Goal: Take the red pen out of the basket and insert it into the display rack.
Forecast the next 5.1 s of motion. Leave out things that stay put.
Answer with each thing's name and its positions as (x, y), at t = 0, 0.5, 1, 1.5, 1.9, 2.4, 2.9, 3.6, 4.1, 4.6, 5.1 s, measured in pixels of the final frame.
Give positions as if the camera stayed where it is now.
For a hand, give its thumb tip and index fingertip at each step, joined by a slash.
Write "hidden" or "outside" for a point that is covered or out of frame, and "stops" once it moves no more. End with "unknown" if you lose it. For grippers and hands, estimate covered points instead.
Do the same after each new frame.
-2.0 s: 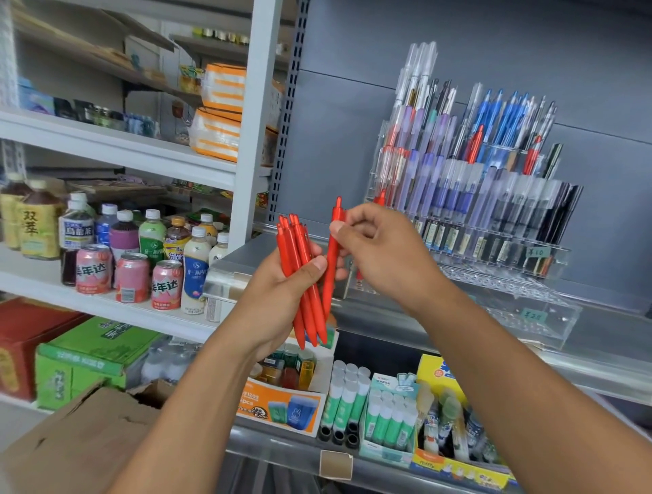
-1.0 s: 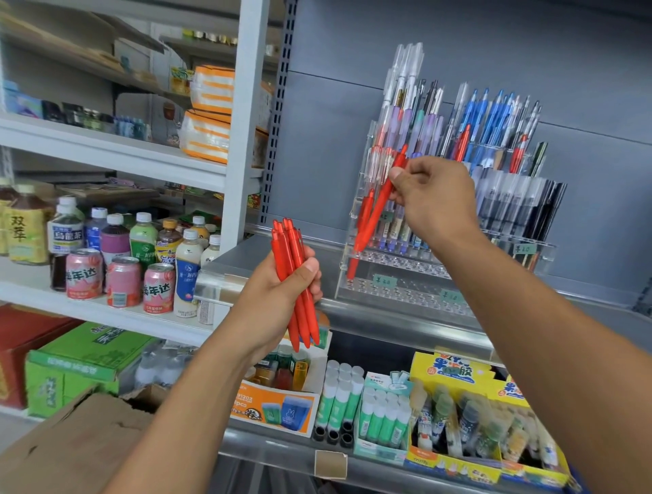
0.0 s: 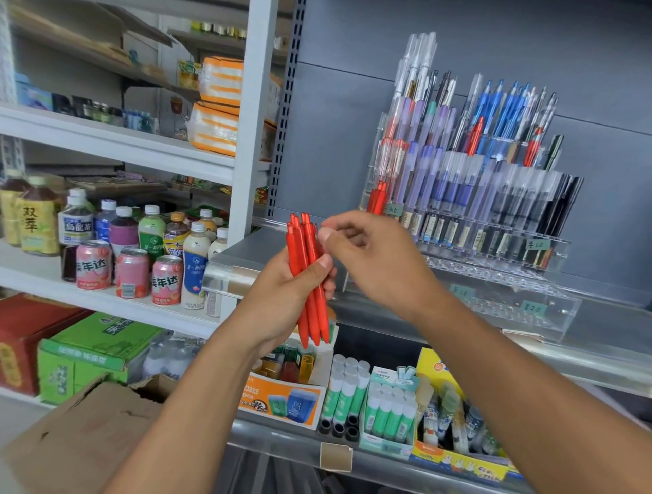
bunch of red pens: (308, 279) (304, 279) (304, 279) (305, 280) (308, 279) (307, 282) (312, 286) (318, 287) (321, 288) stops
red pen: (316, 277) (333, 257) (401, 187) (376, 209) (371, 223) hidden hidden hidden hidden hidden hidden
red pen: hidden hidden hidden hidden (323, 275) (332, 277) (395, 230) (417, 198) (408, 219) stops
red pen: hidden hidden hidden hidden hidden hidden hidden hidden hidden (340, 290) (356, 269)
left hand: (330, 255)/(339, 252) (333, 258)/(339, 253) (324, 261)/(331, 248) (323, 262)/(333, 250) (325, 259)/(337, 250) (331, 258)/(348, 249) (335, 264)/(349, 253) (340, 264)/(354, 259) (343, 265)/(351, 251) (351, 269)/(370, 260) (348, 273)/(367, 268)
right hand: (322, 230)/(318, 230) (334, 222)/(342, 229) (414, 154)/(421, 158) (381, 188)/(385, 197) (386, 195)/(397, 200) (329, 246)/(329, 252) (401, 205)/(397, 209) (415, 175)/(412, 183) (403, 197)/(403, 219) (346, 252)/(342, 263) (365, 237)/(363, 249)

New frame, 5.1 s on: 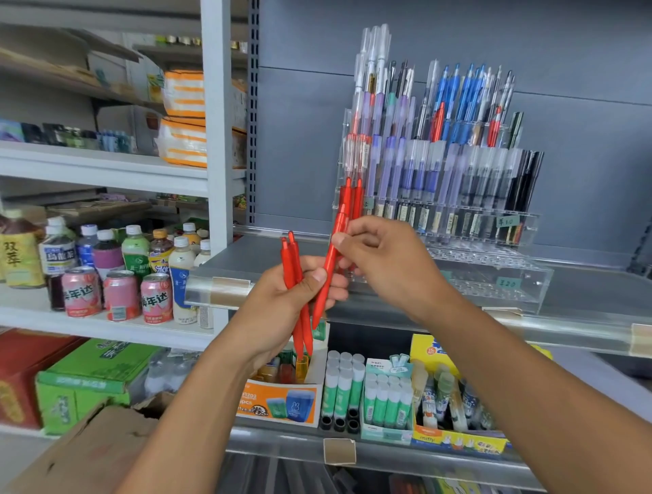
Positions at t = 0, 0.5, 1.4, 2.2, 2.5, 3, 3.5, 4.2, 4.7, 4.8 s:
red pen: (329, 267) (378, 186) (358, 221) hidden hidden hidden hidden hidden hidden hidden
red pen: hidden hidden hidden (313, 296) (327, 272) (370, 210) (368, 195) (357, 224) hidden hidden
left hand: (322, 271)/(340, 264) (315, 267)/(330, 262) (321, 271)/(337, 266) (330, 281)/(344, 290) (327, 275)/(345, 271) (318, 272)/(336, 277) (322, 276)/(339, 284) (325, 277)/(342, 287) (332, 285)/(352, 277) (337, 285)/(350, 291)
right hand: (333, 235)/(334, 246) (395, 152)/(389, 167) (359, 204)/(369, 222) (311, 261)/(317, 270) (328, 238)/(330, 245) (379, 179)/(374, 184) (377, 166)/(375, 182) (365, 202)/(370, 222) (293, 268)/(293, 270) (301, 261)/(298, 266)

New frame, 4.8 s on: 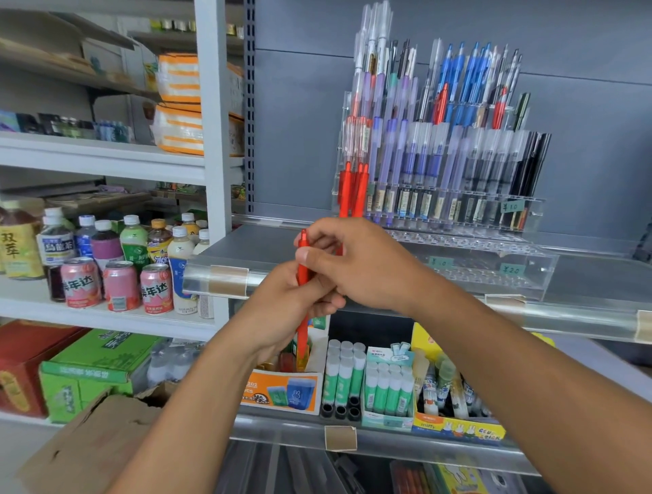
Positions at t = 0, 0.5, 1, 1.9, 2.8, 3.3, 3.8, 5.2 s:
red pen: (303, 292) (332, 269) (393, 196) (377, 183) (370, 204) (374, 210) (374, 210) hidden
left hand: (336, 272)/(350, 278) (334, 263)/(356, 265) (325, 252)/(347, 246) (328, 258)/(352, 259) (323, 254)/(348, 254) (358, 270)/(379, 271) (414, 339)/(430, 345) outside
right hand: (299, 247)/(297, 252) (330, 224)/(332, 229) (403, 154)/(398, 159) (382, 141)/(384, 159) (383, 178)/(386, 196) (402, 268)/(395, 270) (454, 378)/(450, 385) outside

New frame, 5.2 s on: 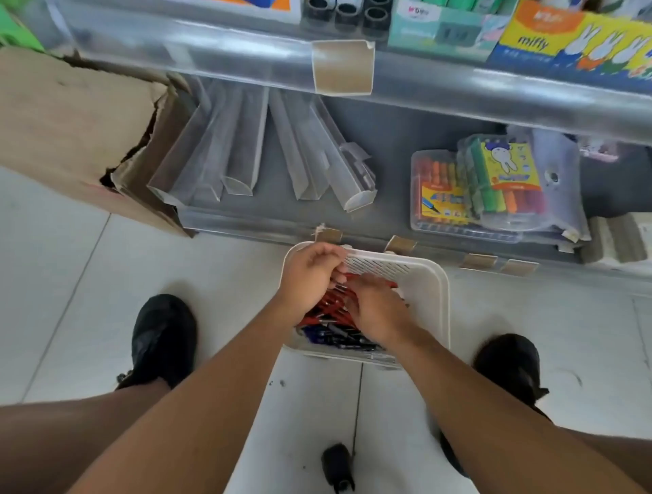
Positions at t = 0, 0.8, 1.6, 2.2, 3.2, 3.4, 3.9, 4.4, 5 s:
red pen with silver clip: hidden (363, 282) (321, 267) (322, 269) (321, 269) (313, 264) (311, 263) (306, 263) hidden
red pen: hidden hidden hidden hidden (330, 267) (321, 261) (319, 259) (314, 259) hidden
red pen with clear barrel: hidden hidden hidden hidden hidden hidden hidden (349, 278) (333, 256)
left hand: (338, 254)/(349, 257) (331, 252)/(339, 268) (326, 254)/(335, 250) (324, 255)/(341, 247) (333, 257)/(344, 253) (323, 249)/(334, 244) (318, 246)/(331, 242) (316, 246)/(328, 242) (325, 253)/(339, 241)
right hand: (347, 298)/(336, 283) (380, 288)/(369, 290) (363, 301)/(354, 299) (358, 317)/(351, 317) (347, 277)/(336, 279) (351, 300)/(341, 302) (344, 334)/(345, 328) (358, 308)/(349, 301) (347, 286)/(332, 272)

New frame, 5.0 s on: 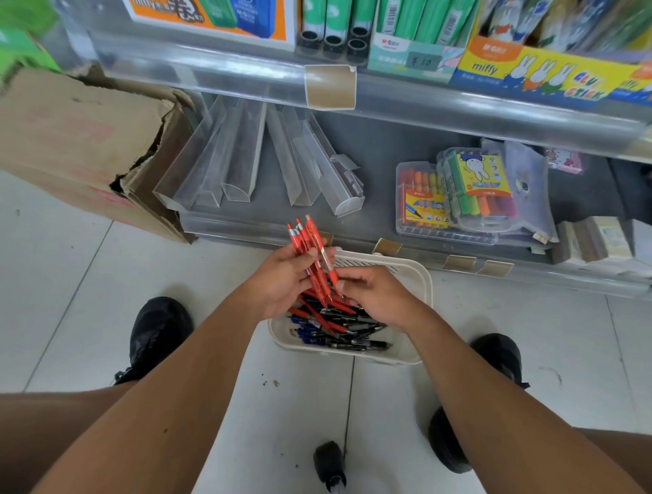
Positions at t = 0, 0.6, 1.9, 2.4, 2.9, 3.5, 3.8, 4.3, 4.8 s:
red pen with clear barrel: (324, 256) (308, 256) hidden hidden hidden hidden hidden hidden hidden
red pen with clear barrel: hidden hidden hidden hidden hidden (339, 300) (339, 277) (319, 254) (322, 254)
bunch of red pens with silver trim: (310, 264) (301, 264) (301, 267) (299, 266) (295, 261) (298, 261) (296, 256) (304, 261) (303, 265)
left hand: (316, 252)/(329, 242) (308, 250)/(319, 243) (310, 254)/(324, 250) (314, 258)/(319, 249) (308, 254)/(312, 242) (309, 253)/(315, 243) (305, 252)/(312, 244) (315, 254)/(320, 239) (322, 259)/(328, 256)
right hand: (336, 284)/(322, 271) (355, 295)/(346, 294) (332, 293)/(330, 289) (323, 290)/(319, 291) (360, 301)/(348, 295) (355, 304)/(345, 301) (350, 304)/(344, 301) (328, 289)/(323, 284) (322, 294)/(319, 296)

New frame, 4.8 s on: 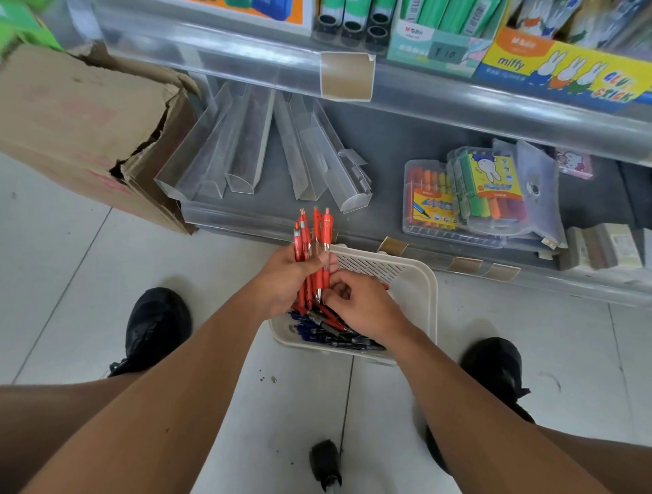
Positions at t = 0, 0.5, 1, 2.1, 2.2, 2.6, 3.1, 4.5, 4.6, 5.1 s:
bunch of red pens with silver trim: (307, 261) (301, 255) (300, 251) (296, 253) (297, 253) (294, 252) (305, 231) hidden hidden hidden
red pen: hidden hidden hidden (336, 299) (336, 297) (336, 276) (326, 224) hidden hidden hidden
left hand: (326, 256)/(333, 252) (317, 250)/(323, 243) (319, 241)/(324, 247) (315, 245)/(321, 248) (315, 244)/(321, 247) (313, 246)/(317, 246) (328, 225)/(340, 215) unknown
right hand: (325, 292)/(322, 293) (359, 302)/(350, 300) (344, 310)/(345, 294) (346, 317)/(345, 315) (349, 312)/(345, 315) (345, 310)/(342, 307) (335, 265)/(317, 268) unknown

